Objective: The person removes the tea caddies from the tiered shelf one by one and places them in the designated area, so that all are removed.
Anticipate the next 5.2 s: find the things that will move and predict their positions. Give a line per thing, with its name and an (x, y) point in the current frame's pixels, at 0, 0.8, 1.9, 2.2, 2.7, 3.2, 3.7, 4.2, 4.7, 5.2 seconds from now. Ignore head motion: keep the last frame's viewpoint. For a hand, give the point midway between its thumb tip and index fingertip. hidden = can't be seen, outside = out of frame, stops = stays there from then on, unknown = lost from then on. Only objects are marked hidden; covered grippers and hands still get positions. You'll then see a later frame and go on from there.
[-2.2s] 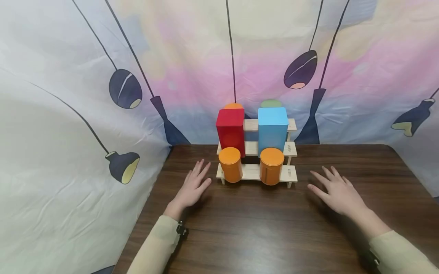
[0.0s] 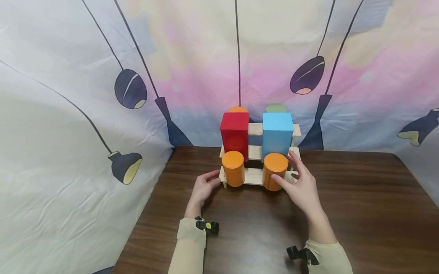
orange cylindrical tea caddy: (274, 172) (274, 172) (275, 172) (274, 172) (275, 172) (275, 172) (276, 173) (288, 173) (297, 171) (322, 166)
right hand: (276, 163) (275, 165) (274, 166) (274, 166) (273, 168) (273, 169) (273, 169) (285, 169) (296, 168) (322, 163)

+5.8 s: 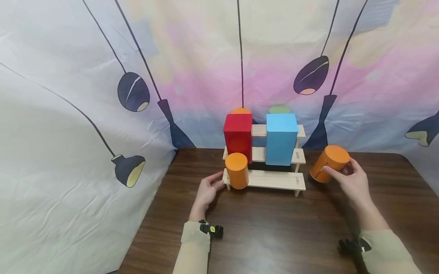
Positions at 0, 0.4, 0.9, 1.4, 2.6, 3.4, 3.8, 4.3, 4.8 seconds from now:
orange cylindrical tea caddy: (329, 164) (324, 157) (317, 154) (317, 153) stops
right hand: (329, 160) (323, 152) (316, 149) (316, 148) (313, 153) unknown

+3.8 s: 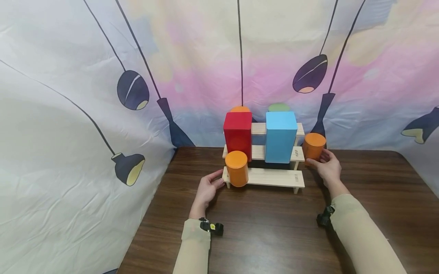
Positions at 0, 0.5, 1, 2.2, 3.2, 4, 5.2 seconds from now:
right hand: (312, 153) (314, 156) (318, 158) (297, 164) (258, 168) (237, 167) (234, 168)

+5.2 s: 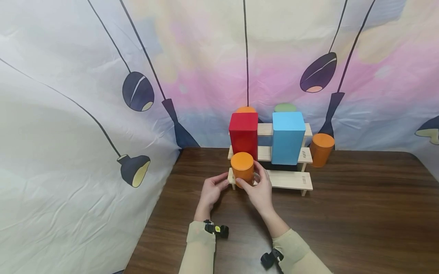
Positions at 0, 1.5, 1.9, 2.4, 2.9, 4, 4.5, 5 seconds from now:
orange cylindrical tea caddy: (243, 170) (242, 170) (242, 170) (242, 171) (243, 171) (247, 174) (263, 178) (283, 180)
right hand: (240, 169) (240, 171) (240, 171) (240, 172) (240, 172) (244, 174) (261, 177) (280, 180)

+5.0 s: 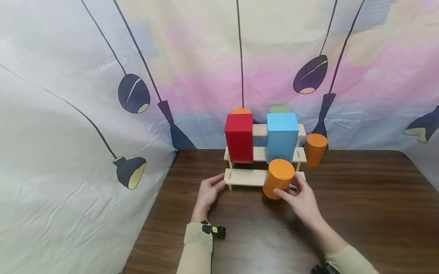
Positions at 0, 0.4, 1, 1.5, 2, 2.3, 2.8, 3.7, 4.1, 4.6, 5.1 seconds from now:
orange cylindrical tea caddy: (279, 179) (288, 178) (305, 177) (321, 177) (334, 176) (339, 176) (341, 175) (341, 162) (340, 158) (339, 154) (336, 151)
right hand: (275, 179) (285, 179) (304, 178) (321, 178) (332, 177) (337, 177) (342, 175) (341, 161) (341, 157) (338, 153) (335, 151)

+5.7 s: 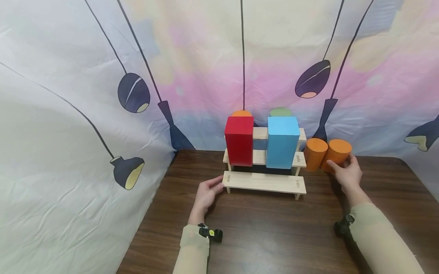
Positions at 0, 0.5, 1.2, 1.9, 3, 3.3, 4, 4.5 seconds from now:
right hand: (335, 155) (334, 161) (336, 165) (337, 166) (325, 159) (318, 159) (297, 156) (284, 156)

